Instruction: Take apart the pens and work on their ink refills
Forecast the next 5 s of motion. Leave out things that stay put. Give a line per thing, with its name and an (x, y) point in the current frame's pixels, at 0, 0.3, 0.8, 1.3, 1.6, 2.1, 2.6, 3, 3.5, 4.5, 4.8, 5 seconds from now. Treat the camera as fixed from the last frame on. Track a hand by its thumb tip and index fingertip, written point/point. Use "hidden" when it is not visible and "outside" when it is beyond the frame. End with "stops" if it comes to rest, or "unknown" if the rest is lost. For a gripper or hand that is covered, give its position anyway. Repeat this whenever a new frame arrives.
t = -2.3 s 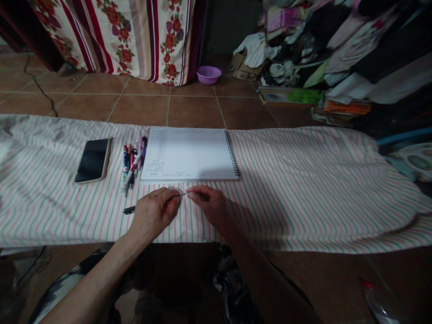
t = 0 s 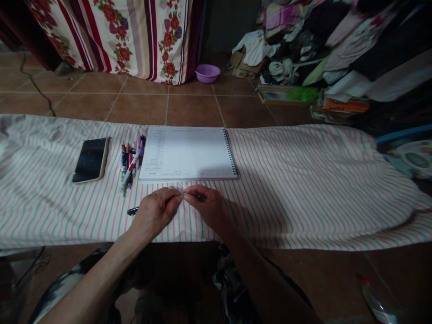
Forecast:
black pen barrel: (150, 204) (150, 204) (149, 204) (149, 203) (149, 202) (150, 202) (145, 202) (144, 201) (149, 201) (155, 201) (144, 200) (137, 200)
thin ink refill: hidden hidden hidden hidden hidden hidden (178, 196) (176, 195) (183, 194) (186, 196) (184, 195) (188, 193)
small pen tip cone: (200, 197) (200, 197) (199, 197) (201, 197) (200, 197) (199, 198) (201, 196) (203, 198) (215, 193) (206, 197) (211, 196) (215, 194)
left hand: (179, 199)/(182, 197) (179, 198)/(182, 197) (179, 199)/(181, 197) (179, 199)/(181, 197) (180, 199)/(181, 197) (180, 201)/(183, 199) (176, 200)/(177, 201) (175, 199)/(176, 198) (181, 198)/(182, 197) (184, 201)/(185, 193) (172, 201)/(174, 193) (165, 200)/(166, 193)
right hand: (186, 196)/(183, 195) (186, 196)/(183, 195) (185, 197)/(183, 193) (187, 196)/(183, 195) (185, 196)/(183, 194) (186, 199)/(183, 197) (189, 195)/(188, 194) (195, 198)/(190, 194) (203, 190)/(199, 187) (193, 195)/(192, 197) (199, 193)/(197, 195) (202, 192)/(200, 193)

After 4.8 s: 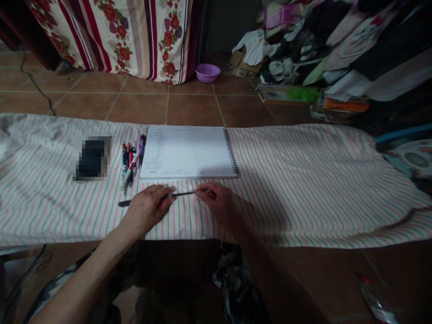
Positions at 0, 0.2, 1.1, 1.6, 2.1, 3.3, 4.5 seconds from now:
small pen tip cone: (211, 194) (215, 193) (217, 192) (218, 192) (220, 192) (219, 192) (224, 190)
left hand: (173, 199)/(174, 191) (165, 199)/(166, 192) (158, 199)/(165, 190) (163, 198)/(166, 192) (163, 198)/(166, 191) (169, 202)/(173, 195) (169, 197)/(167, 195)
right hand: (199, 192)/(197, 193) (202, 191)/(200, 192) (206, 190)/(204, 191) (205, 190)/(204, 190) (206, 188)/(205, 189) (205, 190)/(203, 190) (225, 186)/(219, 181)

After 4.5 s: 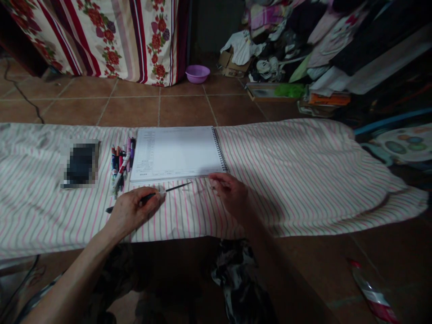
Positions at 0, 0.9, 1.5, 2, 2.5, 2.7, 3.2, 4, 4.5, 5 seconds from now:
black pen barrel: (135, 201) (143, 204) (143, 205) (143, 205) (144, 203) (144, 203) (143, 204) (133, 196) (136, 198) (139, 199)
thin ink refill: (178, 186) (186, 187) stops
left hand: (159, 197)/(159, 195) (162, 201)/(170, 194) (162, 201)/(168, 195) (162, 201)/(169, 195) (163, 201)/(167, 193) (163, 201)/(167, 195) (162, 199)/(169, 194) (155, 201)/(161, 201) (156, 198)/(161, 197) (161, 198)/(165, 199)
right hand: (214, 183)/(209, 178) (195, 183)/(194, 185) stops

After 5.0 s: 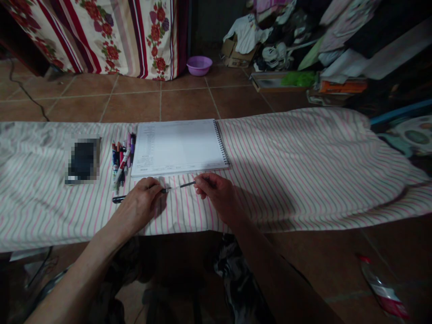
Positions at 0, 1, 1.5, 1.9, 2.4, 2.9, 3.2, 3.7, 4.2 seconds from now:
black pen barrel: (140, 194) (142, 195) (144, 196) (147, 197) stops

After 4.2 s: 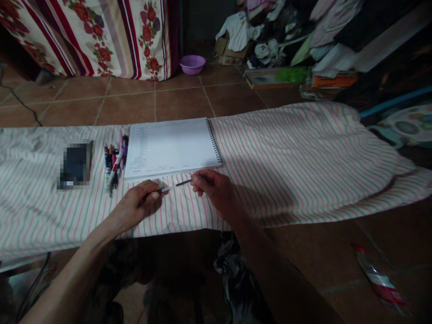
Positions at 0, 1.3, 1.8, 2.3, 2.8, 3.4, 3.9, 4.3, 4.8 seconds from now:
thin ink refill: (184, 182) (185, 181) (183, 184) (175, 189) (169, 192) hidden hidden hidden hidden
left hand: (159, 193)/(163, 197) (158, 191)/(159, 195) (160, 193)/(161, 196) (164, 196)/(168, 193) (168, 197)/(173, 194) (163, 195)/(167, 190) (163, 194)/(166, 190) stops
right hand: (194, 177)/(192, 179) (197, 176)/(194, 178) (194, 179)/(191, 181) (184, 186)/(181, 187) (172, 194)/(170, 190) (178, 188)/(176, 188) (190, 186)/(187, 185) (181, 187)/(182, 187) (181, 188)/(176, 187)

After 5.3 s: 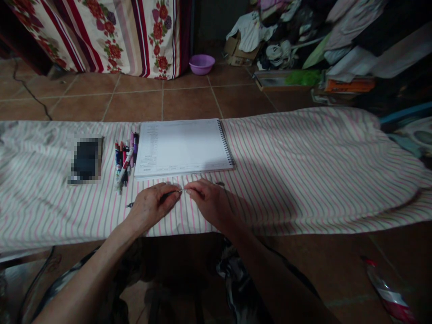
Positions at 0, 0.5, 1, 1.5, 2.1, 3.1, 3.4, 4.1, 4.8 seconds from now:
small pen tip cone: (220, 184) (220, 184) (220, 184) (220, 184) (220, 184) (220, 184) (222, 184) (216, 182) (192, 186)
right hand: (189, 190)/(185, 190) (188, 191)/(185, 191) (188, 191)/(184, 190) (188, 192)/(183, 191) (187, 194)/(184, 195) (192, 190)/(189, 187) (215, 182)/(212, 178) (212, 178)/(210, 177) (194, 183)/(194, 183)

